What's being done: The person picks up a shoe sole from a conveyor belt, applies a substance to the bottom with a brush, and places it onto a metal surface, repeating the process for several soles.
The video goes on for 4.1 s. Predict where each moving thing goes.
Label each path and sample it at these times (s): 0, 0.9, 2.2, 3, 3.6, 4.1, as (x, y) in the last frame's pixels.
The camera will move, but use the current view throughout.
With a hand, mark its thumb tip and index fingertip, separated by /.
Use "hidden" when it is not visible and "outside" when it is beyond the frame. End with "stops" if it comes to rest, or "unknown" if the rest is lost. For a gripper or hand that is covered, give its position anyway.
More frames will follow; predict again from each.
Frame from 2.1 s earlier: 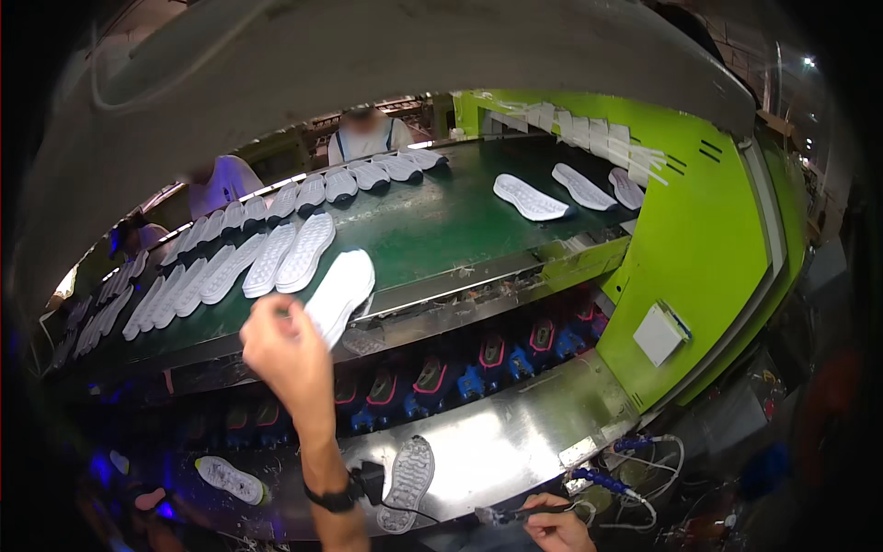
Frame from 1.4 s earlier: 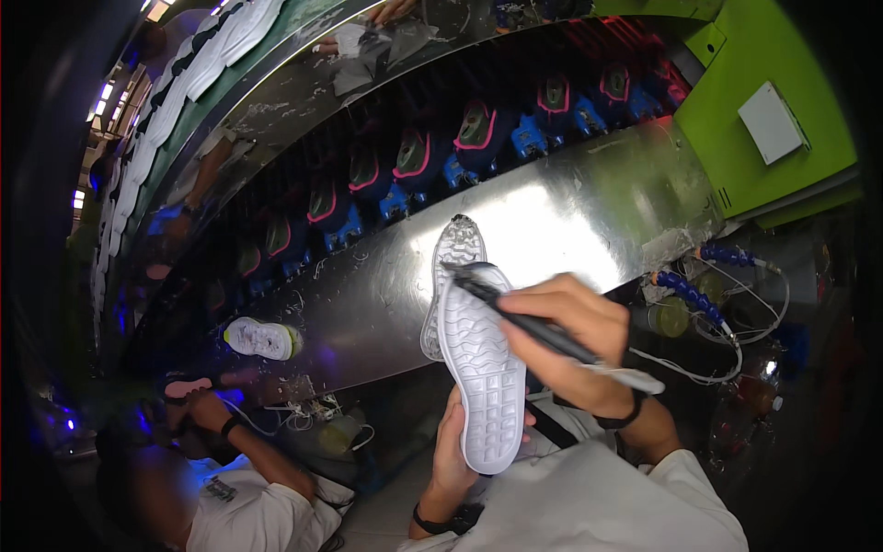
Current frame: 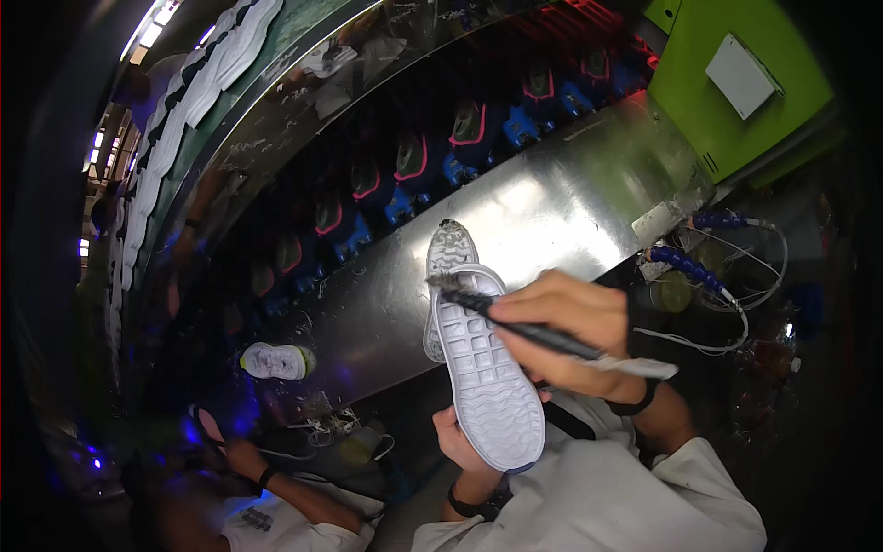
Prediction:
black glue brush with hose: (521, 326) (558, 402) (652, 395) (602, 339) (460, 387) (531, 389)
white shoe sole: (488, 370) (521, 334) (527, 60) outside stops
white shoe sole: (212, 15) (212, 15) (212, 15) (473, 317) (423, 369) (523, 320)
left hand: (451, 408)/(495, 351) (429, 336)/(503, 289) (377, 75)/(437, 6) (473, 367)/(480, 317) (418, 404)/(445, 369) (468, 325)/(510, 303)
right hand: (510, 339)/(503, 312) (555, 409)/(543, 396) (620, 418)/(632, 377) (598, 361)/(605, 329) (454, 416)/(441, 396) (515, 417)/(509, 406)

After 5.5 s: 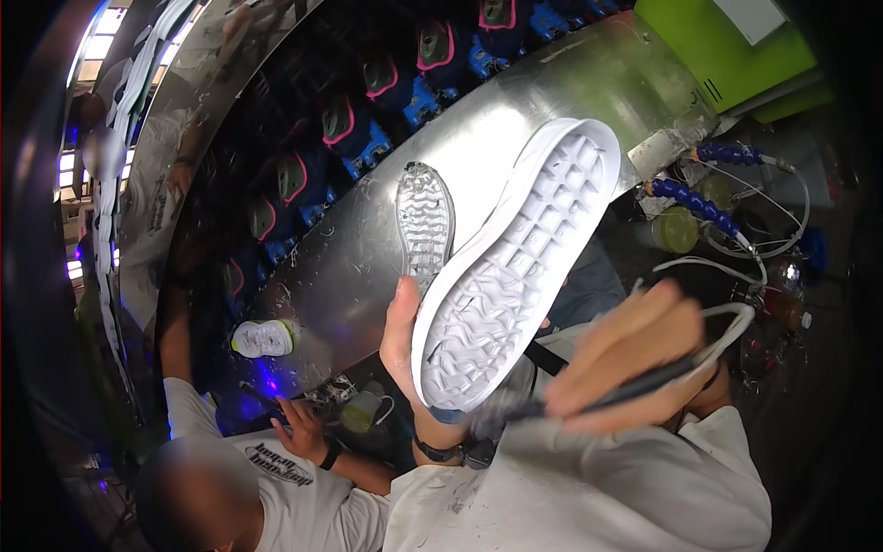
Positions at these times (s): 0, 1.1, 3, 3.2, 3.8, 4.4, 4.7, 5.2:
black glue brush with hose: (600, 396) (612, 308) (504, 435) (531, 363) (474, 391) (526, 455) (539, 305) (582, 478)
white shoe sole: (101, 63) (101, 63) (374, 280) (346, 328) (435, 304) (507, 316) (451, 290) outside
left hand: (380, 283)/(481, 238) (146, 38)/(142, 58) (315, 311)/(398, 289) (327, 351)/(377, 297) (391, 343)/(434, 286) (401, 355)/(502, 263) (341, 344)/(410, 237) outside
right hand: (573, 401)/(561, 400) (618, 323)/(608, 306) (486, 438)/(460, 435) (521, 387)/(508, 371) (465, 406)/(445, 393) (516, 449)/(502, 438) (514, 376)/(506, 352) (547, 472)/(558, 475)

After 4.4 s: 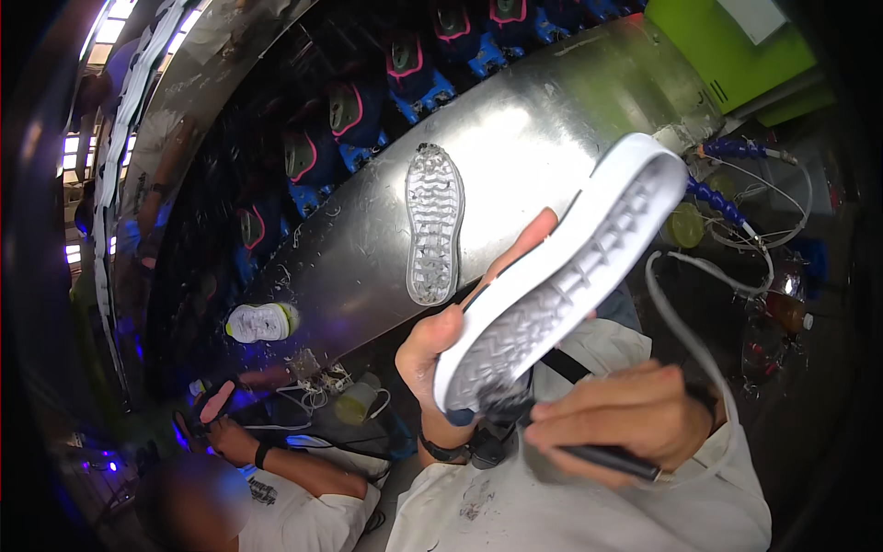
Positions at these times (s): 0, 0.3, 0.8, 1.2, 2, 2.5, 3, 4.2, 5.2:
black glue brush with hose: (573, 442) (610, 248) (679, 440) (638, 270) (474, 328) (530, 401) (576, 348) (543, 419) (635, 348)
white shoe sole: (559, 276) (492, 250) hidden hidden hidden hidden hidden hidden hidden
white shoe sole: outside outside outside outside (476, 311) (498, 222) (374, 289) (485, 287) hidden
left hand: (439, 316)/(544, 227) (361, 309)/(446, 194) outside (171, 21)/(183, 36) (430, 358)/(461, 322) (423, 276)/(487, 229) (329, 302)/(395, 232) (364, 301)/(459, 243) unknown
right hand: (558, 437)/(548, 422) (577, 337)/(575, 302) (630, 445)/(672, 430) (627, 296)/(632, 258) (469, 335)/(452, 305) (525, 394)/(510, 377) (561, 384)/(562, 358) (524, 433)/(508, 421) (581, 382)/(612, 335)

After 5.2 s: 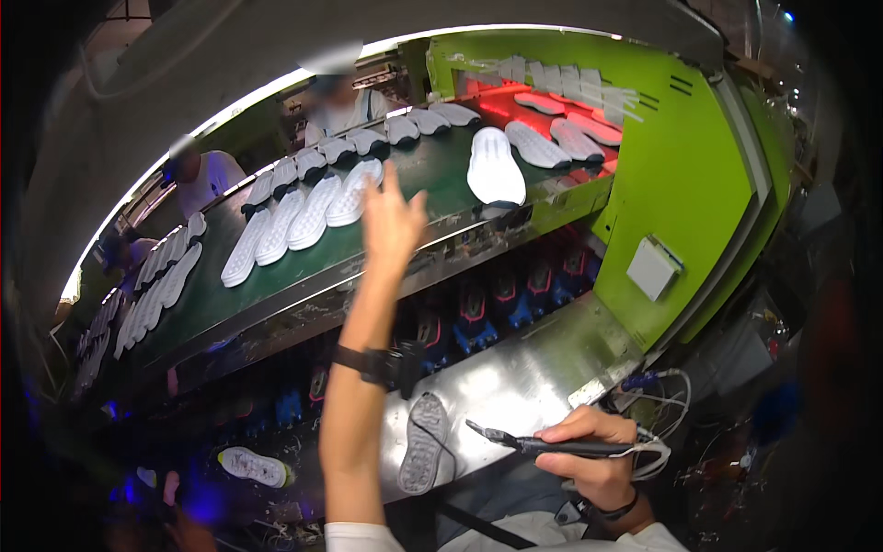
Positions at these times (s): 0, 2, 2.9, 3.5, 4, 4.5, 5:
black glue brush with hose: (552, 446) (520, 514) (479, 534) (491, 506) (468, 496) (515, 449) (530, 465)
white shoe sole: (353, 192) (405, 481) (451, 448) (474, 441) (446, 436) (471, 172) (471, 172)
white shoe sole: (315, 213) (315, 213) (315, 213) (315, 213) (315, 213) (315, 213) (353, 243)
left hand: (393, 201)/(384, 178) (352, 481)/(418, 471) (389, 453)/(450, 435) (387, 482)/(449, 463) (384, 453)/(430, 426) (388, 218)/(377, 205) (346, 312)/(341, 303)
right hand: (536, 463)/(543, 440) (515, 527)/(512, 511) (474, 542)/(461, 525) (470, 530)/(463, 509) (464, 481)/(457, 470) (508, 472)/(510, 449) (529, 477)/(531, 459)

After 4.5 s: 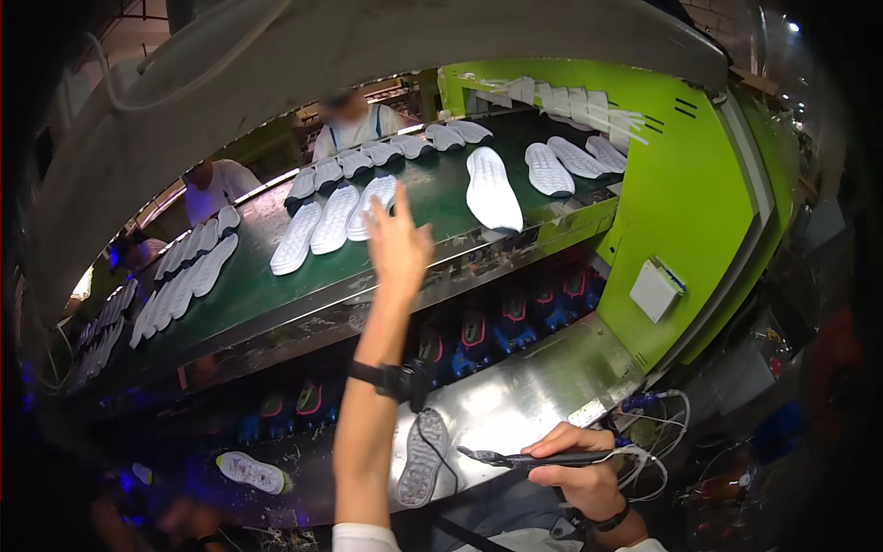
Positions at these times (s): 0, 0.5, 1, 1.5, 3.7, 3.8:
black glue brush with hose: (538, 460) (547, 476) (554, 473) (539, 464) (473, 483) (470, 474)
white shoe sole: (370, 207) (382, 256) (435, 291) (507, 482) (421, 488) (427, 489)
left hand: (413, 234)/(401, 220) (373, 325)/(368, 316) (419, 346)/(426, 338) (478, 516)/(485, 507) (382, 506)/(416, 476) (387, 507)/(423, 479)
right hand: (531, 481)/(534, 460) (546, 487)/(548, 470) (564, 483)/(566, 466) (546, 470)/(547, 458) (463, 490)/(465, 474) (461, 482)/(462, 466)

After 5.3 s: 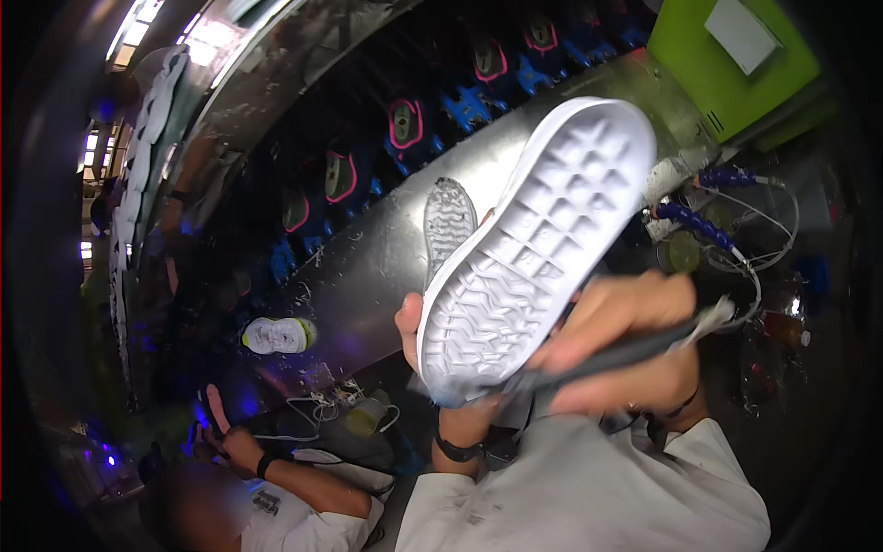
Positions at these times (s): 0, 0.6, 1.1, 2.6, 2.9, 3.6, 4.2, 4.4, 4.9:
black glue brush with hose: (573, 370) (539, 387) (676, 280) (559, 375) (530, 417) (463, 348) (551, 424) (555, 395) (493, 375)
white shoe sole: (535, 251) (537, 239) outside hidden hidden hidden hidden hidden hidden
white shoe sole: hidden hidden outside (466, 303) (559, 319) (467, 320) (523, 281) (525, 298) (480, 243)
left hand: (387, 311)/(475, 235) (386, 288)/(480, 218) outside (436, 341)/(498, 289) (488, 307)/(533, 301) (419, 363)/(462, 311) (401, 311)/(483, 259) (412, 321)/(496, 274) (376, 292)/(452, 230)
right hand: (544, 420)/(536, 385) (513, 417)/(499, 391) (683, 302)/(677, 273) (527, 398)/(521, 375) (533, 438)/(521, 439) (458, 346)/(447, 329) (547, 429)/(536, 404) (546, 407)/(537, 391) (497, 350)/(490, 325)

